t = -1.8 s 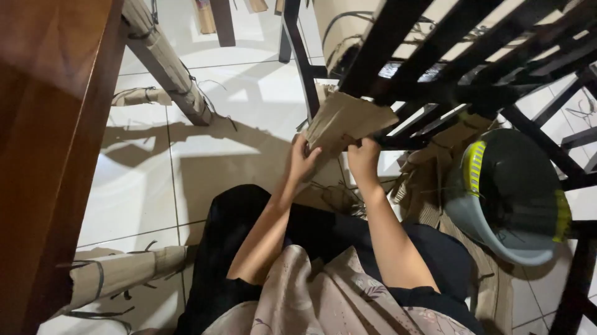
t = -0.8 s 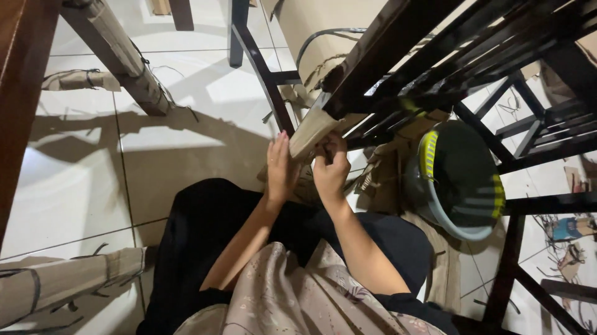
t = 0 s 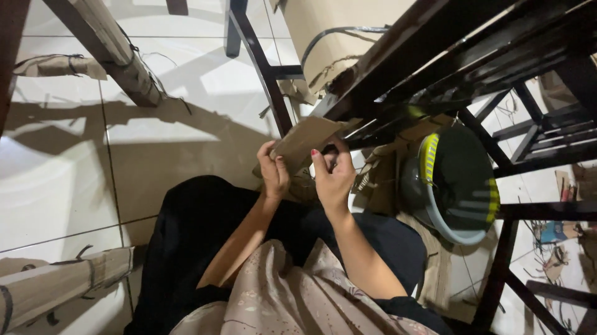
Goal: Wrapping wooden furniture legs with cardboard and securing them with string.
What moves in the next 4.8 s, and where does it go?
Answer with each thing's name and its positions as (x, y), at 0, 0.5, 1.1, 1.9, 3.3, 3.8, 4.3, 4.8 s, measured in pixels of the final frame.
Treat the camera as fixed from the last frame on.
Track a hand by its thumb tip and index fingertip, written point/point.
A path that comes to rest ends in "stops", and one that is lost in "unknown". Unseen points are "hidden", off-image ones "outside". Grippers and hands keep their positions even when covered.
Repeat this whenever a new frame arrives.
brown cardboard piece: (306, 139) (305, 125) (305, 149) (307, 132) (317, 134) (317, 136) (314, 136) (310, 141)
black string: hidden hidden hidden hidden (347, 170) (375, 153) (355, 144) hidden
left hand: (279, 158)/(271, 141) (282, 146)/(264, 133) (302, 181)/(306, 174) (315, 173)/(321, 159) (306, 157)/(303, 164) (328, 139)/(304, 130) (333, 171)/(300, 149) (288, 136)/(275, 114)
right hand: (315, 152)/(329, 138) (300, 146)/(316, 128) (323, 164)/(328, 156) (319, 172)/(311, 169) (363, 177)/(362, 171) (393, 170)/(388, 174) (362, 151)/(353, 160) (346, 137)/(340, 137)

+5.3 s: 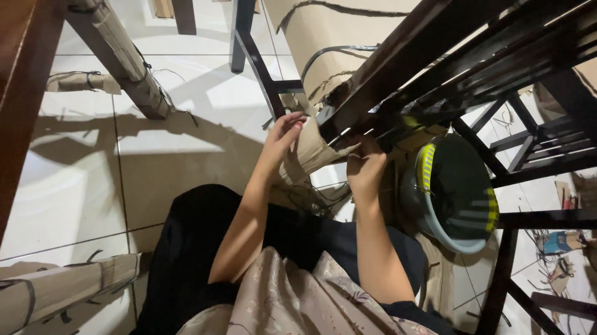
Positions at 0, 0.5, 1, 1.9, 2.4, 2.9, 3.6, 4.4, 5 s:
brown cardboard piece: (316, 149) (315, 150) (315, 154) (314, 151) (323, 139) (315, 135) (305, 136) (312, 125) (312, 125)
black string: hidden hidden (309, 125) (307, 121) (310, 123) (314, 126) (321, 132) (321, 146) (331, 144)
left hand: (300, 126)/(300, 112) (315, 111)/(320, 104) (299, 133)/(298, 119) (299, 127)/(302, 107) (306, 133)/(294, 118) (309, 141)/(314, 144) (314, 175)/(323, 178) (326, 179)/(329, 189) (326, 143)/(330, 143)
right hand: (353, 148)/(345, 137) (345, 143)/(342, 140) (349, 150)/(346, 153) (347, 155)/(348, 152) (324, 152)/(344, 154) (323, 138)/(354, 136) (320, 135)/(349, 143) (325, 151)/(324, 144) (323, 153)/(320, 154)

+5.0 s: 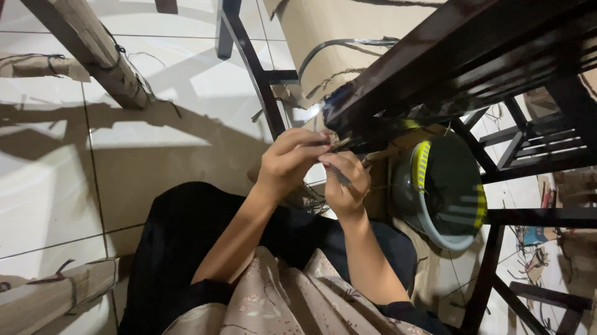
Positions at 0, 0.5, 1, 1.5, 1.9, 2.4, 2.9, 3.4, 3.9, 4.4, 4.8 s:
black string: (330, 149) (331, 161) (328, 160) (325, 158) (312, 143) (315, 142) (314, 142) (311, 147) (314, 138) (319, 139) (314, 155)
left hand: (326, 149)/(330, 149) (328, 147)/(328, 153) (321, 158)/(328, 158) (325, 158)/(329, 158) (317, 140)/(312, 154) (312, 144)/(316, 128) (322, 154)/(317, 160) (300, 132)/(311, 138) (279, 112)/(292, 120) (316, 135)/(314, 137) (310, 139)/(312, 142)
right hand: (322, 157)/(318, 158) (332, 176)/(338, 177) (311, 177)/(311, 177) (325, 163)/(330, 154) (326, 157)/(321, 160) (329, 154)/(324, 154) (323, 159)/(320, 159) (314, 176)/(316, 187) (320, 155)/(322, 158) (318, 149)/(318, 154) (305, 171)/(308, 177)

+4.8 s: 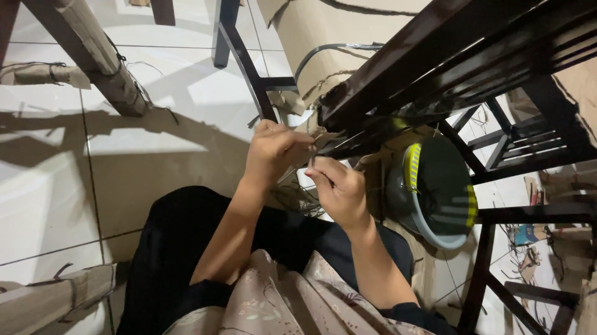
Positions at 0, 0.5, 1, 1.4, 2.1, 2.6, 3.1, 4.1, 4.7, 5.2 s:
black string: (312, 154) (310, 138) (309, 139) (312, 141) (312, 136) (310, 137) (312, 142) (313, 133) stops
black string: hidden hidden hidden hidden hidden hidden hidden hidden (328, 210) (309, 209)
left hand: (309, 139)/(310, 141) (308, 144)/(307, 148) (304, 142)/(300, 148) (311, 141)/(307, 145) (308, 144)/(304, 130) (307, 142)/(293, 122) (305, 140)/(281, 138) (289, 227)/(290, 216) (301, 253)/(311, 231) (295, 260)/(318, 232)
right hand: (305, 168)/(308, 175) (305, 147)/(307, 144) (314, 143)/(314, 147) (311, 148)/(318, 147) (319, 142)/(316, 143) (317, 143)/(314, 145) (319, 149)/(315, 150) (343, 228)/(341, 223) (334, 213)/(331, 211) (314, 210)/(314, 212)

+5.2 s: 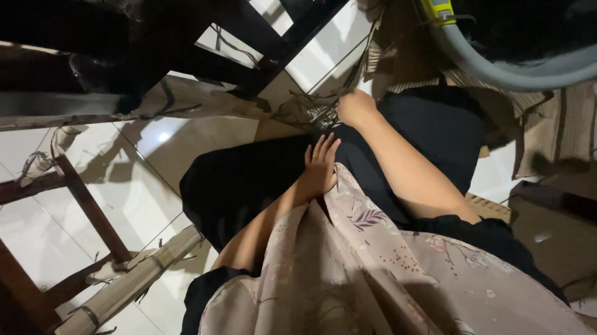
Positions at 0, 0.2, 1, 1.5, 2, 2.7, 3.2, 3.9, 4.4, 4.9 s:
black string: (334, 108) (332, 106) (310, 139) (278, 137) (254, 129) (269, 103) (235, 75) (220, 77) (252, 87) (238, 111)
left hand: (330, 174)/(339, 140) (331, 171)/(340, 140) (310, 130)/(315, 129) (264, 130)/(271, 130) (235, 119)/(243, 121) (198, 119)/(212, 108) (194, 120)/(198, 109) (184, 44)/(205, 38) (165, 54)/(194, 56) (213, 119)/(215, 127)
right hand: (340, 107)/(343, 107) (342, 105)/(348, 104) (315, 146)/(313, 143) (301, 144)/(295, 137) (271, 136)/(266, 135) (300, 119)/(292, 119) (254, 81)/(250, 78) (211, 78)/(205, 79) (263, 86)/(262, 86) (258, 104)/(255, 100)

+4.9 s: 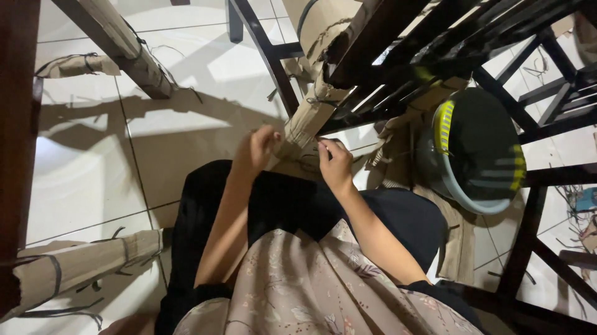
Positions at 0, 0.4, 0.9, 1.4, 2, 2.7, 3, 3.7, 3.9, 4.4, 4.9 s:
black string: (303, 141) (314, 146) (306, 148) (287, 133) (302, 139) (296, 137) (298, 135) (300, 140) (301, 139) (298, 136) (298, 133)
left hand: (280, 137)/(274, 144) (306, 145)/(306, 148) (304, 151)/(312, 140) (302, 138)/(306, 136) (301, 132)/(304, 130) (290, 133)/(286, 136) (309, 150)/(306, 153) (288, 127)/(295, 140) (283, 125)/(290, 139) (277, 125)/(285, 128) (280, 126)/(277, 145)
right hand: (322, 144)/(320, 141) (315, 158)/(316, 152) (305, 157)/(304, 149) (305, 148)/(305, 146) (303, 148)/(302, 145) (313, 152)/(306, 153) (309, 148)/(305, 149) (309, 154)/(310, 154) (308, 155)/(309, 157) (296, 153)/(297, 158) (309, 146)/(312, 147)

